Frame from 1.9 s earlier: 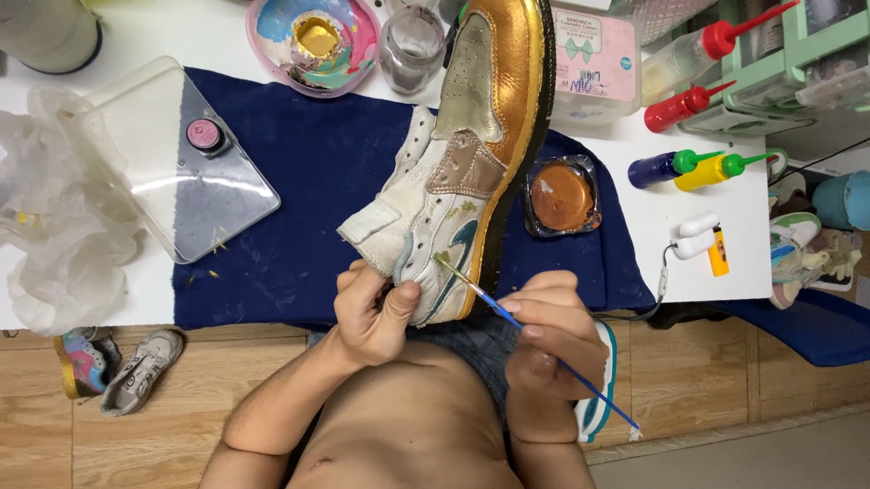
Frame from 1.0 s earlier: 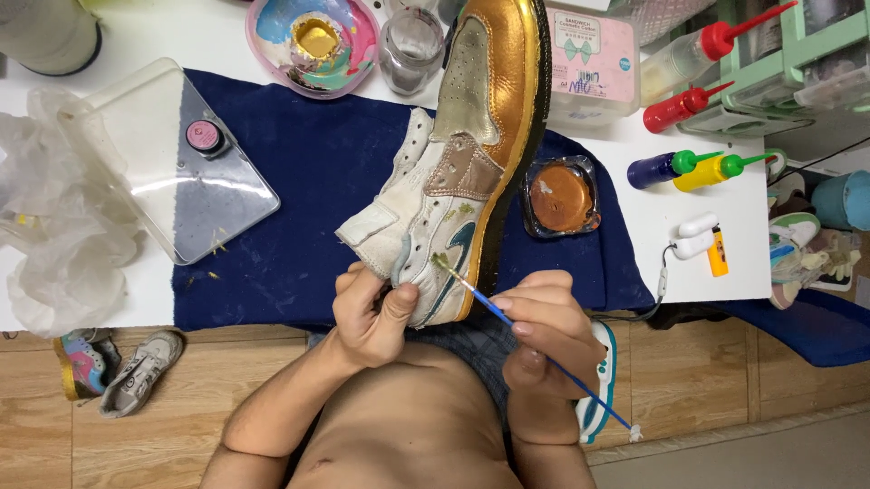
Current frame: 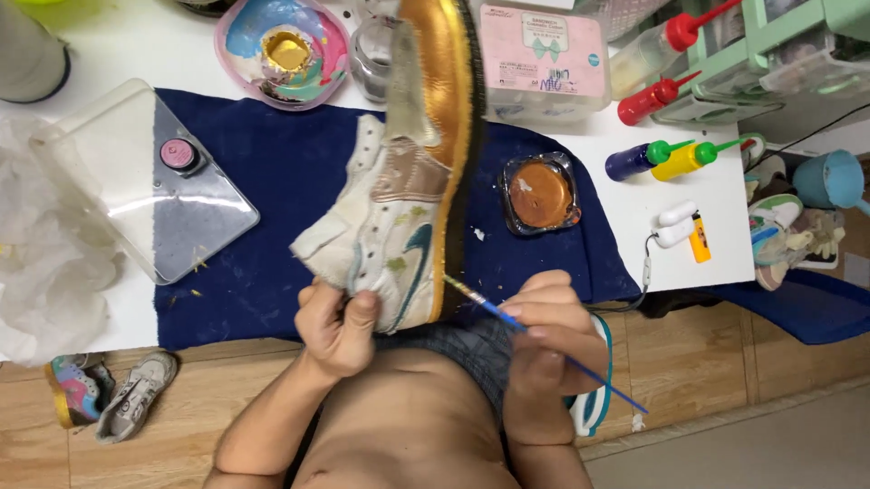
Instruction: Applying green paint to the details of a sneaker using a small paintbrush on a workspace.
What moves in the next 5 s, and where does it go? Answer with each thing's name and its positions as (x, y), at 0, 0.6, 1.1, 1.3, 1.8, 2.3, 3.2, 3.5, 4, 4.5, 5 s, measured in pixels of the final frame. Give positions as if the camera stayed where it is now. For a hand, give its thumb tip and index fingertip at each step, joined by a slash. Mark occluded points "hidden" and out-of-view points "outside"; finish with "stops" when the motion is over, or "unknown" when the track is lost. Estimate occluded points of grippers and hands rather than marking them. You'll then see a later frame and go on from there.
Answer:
gold and white sneaker: (411, 174) (294, 184) (355, 166) (381, 163) (424, 166) (441, 176) (445, 179) stops
small blue paintbrush: (544, 344) (493, 249) (505, 254) (515, 260) (539, 330) (530, 335) (516, 337) stops
left hand: (359, 297)/(365, 288) (282, 307)/(279, 305) (323, 295)/(320, 288) (344, 287)/(346, 293) (378, 283)/(382, 281) (390, 294)/(393, 283) (395, 299)/(391, 300) stops
right hand: (549, 353)/(522, 336) (485, 239)/(473, 237) (491, 239)/(479, 237) (502, 245)/(490, 243) (550, 348)/(526, 329) (545, 353)/(515, 339) (527, 345)/(507, 331) (526, 346)/(507, 332) (531, 349)/(517, 333) (528, 349)/(511, 331) (525, 350)/(509, 332)

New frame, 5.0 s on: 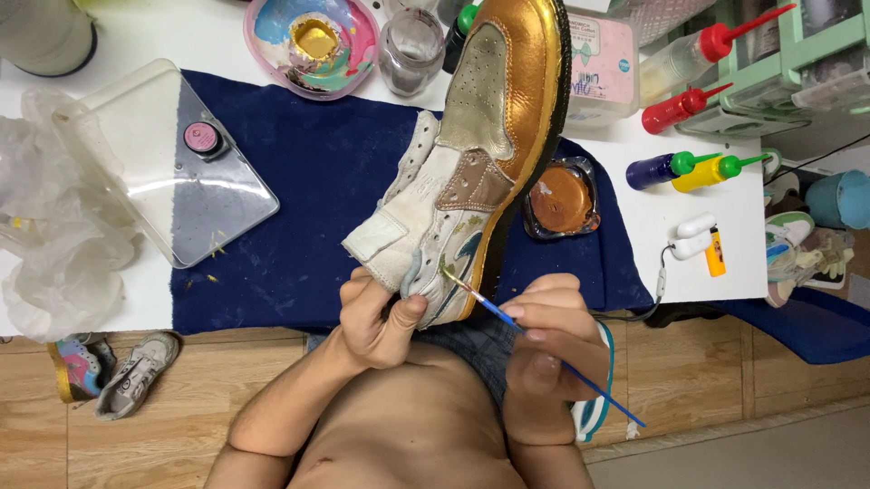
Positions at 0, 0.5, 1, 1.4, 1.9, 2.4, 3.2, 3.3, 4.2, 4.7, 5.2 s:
left hand: (418, 299)/(411, 294) (418, 299)/(412, 293) (415, 298)/(395, 310) (414, 297)/(387, 315) (416, 297)/(389, 314) (417, 298)/(398, 308) (416, 299)/(401, 306) (416, 300)/(396, 312) (414, 301)/(411, 290) (414, 300)/(396, 310) (414, 299)/(399, 305)

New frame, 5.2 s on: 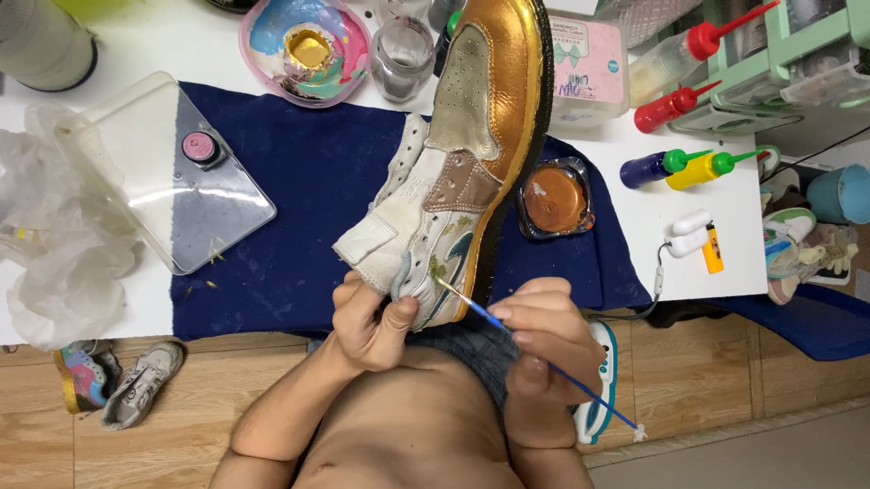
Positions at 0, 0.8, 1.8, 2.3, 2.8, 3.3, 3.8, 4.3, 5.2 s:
gold and white sneaker: (459, 182) (427, 184) (346, 197) (380, 189) (402, 185) (434, 199) (439, 199) (437, 194) (432, 195)
small blue paintbrush: (536, 352) (574, 345) (512, 258) (516, 259) (542, 268) (528, 361) stops
left hand: (408, 300)/(394, 307) (381, 305)/(354, 326) (313, 318)/(305, 290) (339, 323)/(335, 307) (355, 312)/(356, 312) (386, 317)/(368, 335) (390, 320)/(375, 332) (388, 315)/(375, 329) (384, 315)/(364, 335)
right hand: (538, 358)/(521, 339) (589, 357)/(569, 341) (504, 246)/(492, 245) (509, 246)/(496, 246) (533, 257)/(522, 256) (541, 377)/(524, 362) (526, 373)/(510, 356) (518, 373)/(504, 351) (522, 368)/(506, 349)

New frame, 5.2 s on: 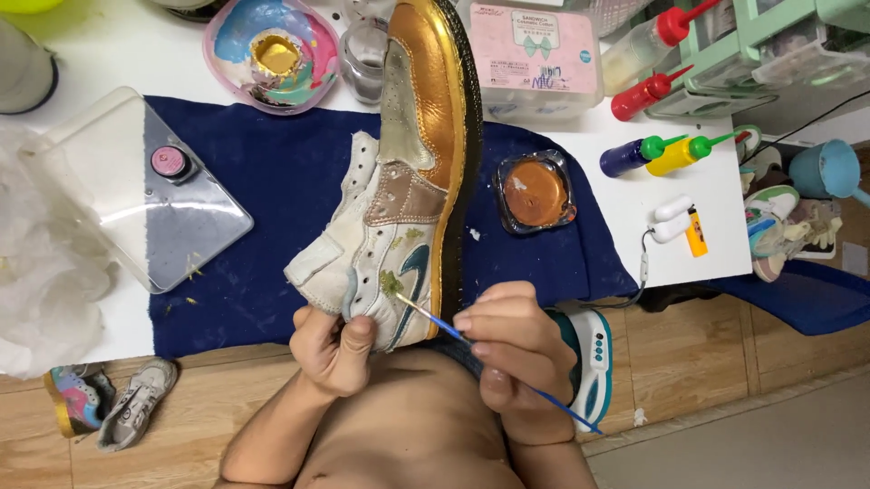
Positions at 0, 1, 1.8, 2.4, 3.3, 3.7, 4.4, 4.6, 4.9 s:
gold and white sneaker: (405, 196) (408, 194) (403, 195) (405, 194) (413, 195) (412, 194) (411, 194) (404, 193) (390, 207)
small blue paintbrush: (496, 361) (495, 355) (497, 354) (503, 358) (501, 369) (505, 369) (495, 364) (493, 356) (556, 343)
left hand: (362, 321)/(345, 342) (365, 319)/(351, 336) (361, 322)/(349, 335) (364, 322)/(346, 343) (368, 322)/(354, 338) (370, 320)/(354, 336) (369, 322)/(353, 338) (363, 323)/(348, 338) (346, 331)/(324, 355)
right hand: (496, 367)/(482, 348) (496, 371)/(486, 353) (502, 376)/(486, 351) (506, 373)/(492, 353) (503, 383)/(488, 362) (498, 380)/(486, 359) (492, 377)/(480, 352) (496, 374)/(483, 351) (571, 351)/(553, 336)

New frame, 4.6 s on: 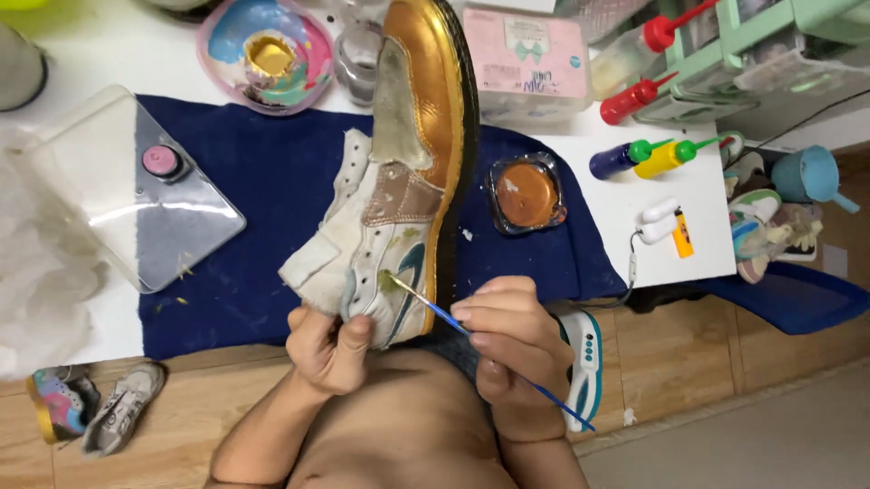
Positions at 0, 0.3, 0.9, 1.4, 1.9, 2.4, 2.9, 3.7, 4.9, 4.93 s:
gold and white sneaker: (401, 196) (387, 209) (316, 221) (304, 224) (344, 218) (345, 216) (354, 215) (408, 226) (417, 231) (417, 231)
small blue paintbrush: (491, 352) (552, 340) (505, 247) (479, 247) (485, 249) (502, 248) (502, 246) (538, 271) (515, 265) (516, 265)
left hand: (360, 324)/(344, 339) (343, 332)/(320, 356) (290, 357)/(280, 331) (295, 357)/(281, 382) (323, 344)/(313, 334) (333, 334)/(322, 339) (330, 336)/(318, 346) (369, 332)/(369, 323) (380, 339)/(374, 304) (380, 339)/(374, 304)
right hand: (494, 369)/(480, 347) (566, 346)/(548, 333) (497, 239)/(488, 235) (472, 239)/(464, 239) (480, 237)/(469, 240) (493, 237)/(482, 238) (497, 238)/(486, 238) (570, 257)/(551, 268) (521, 254)/(511, 265) (523, 254)/(513, 265)

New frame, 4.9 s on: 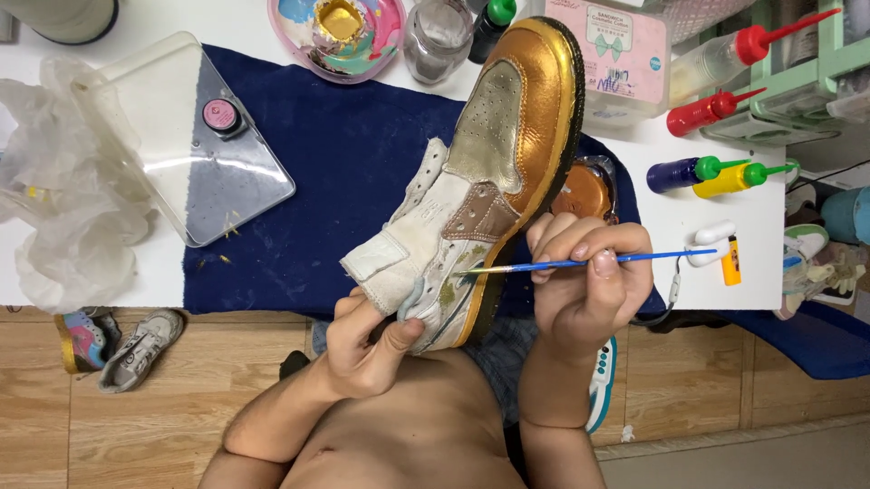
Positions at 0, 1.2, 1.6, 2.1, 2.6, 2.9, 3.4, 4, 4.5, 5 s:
gold and white sneaker: (477, 213) (485, 220) stops
small blue paintbrush: (587, 264) (599, 278) (611, 284) (616, 282) (619, 280) (624, 282) stops
left hand: (424, 318)/(422, 282) (419, 328)/(408, 327) (418, 326)/(411, 324) (419, 330)/(414, 320) (419, 330)/(407, 332) (422, 331)/(412, 328) (423, 331)/(407, 333) (422, 328)/(409, 327) (419, 325)/(411, 323) (419, 325)/(417, 313)
right hand: (598, 253)/(583, 263) (608, 266)/(591, 273) (618, 273)/(599, 277) (625, 273)/(607, 277) (624, 270)/(605, 277) (632, 274)/(613, 279) (628, 280)/(608, 284) (639, 281)/(618, 284) (636, 283)/(615, 286) (645, 279)/(621, 280)

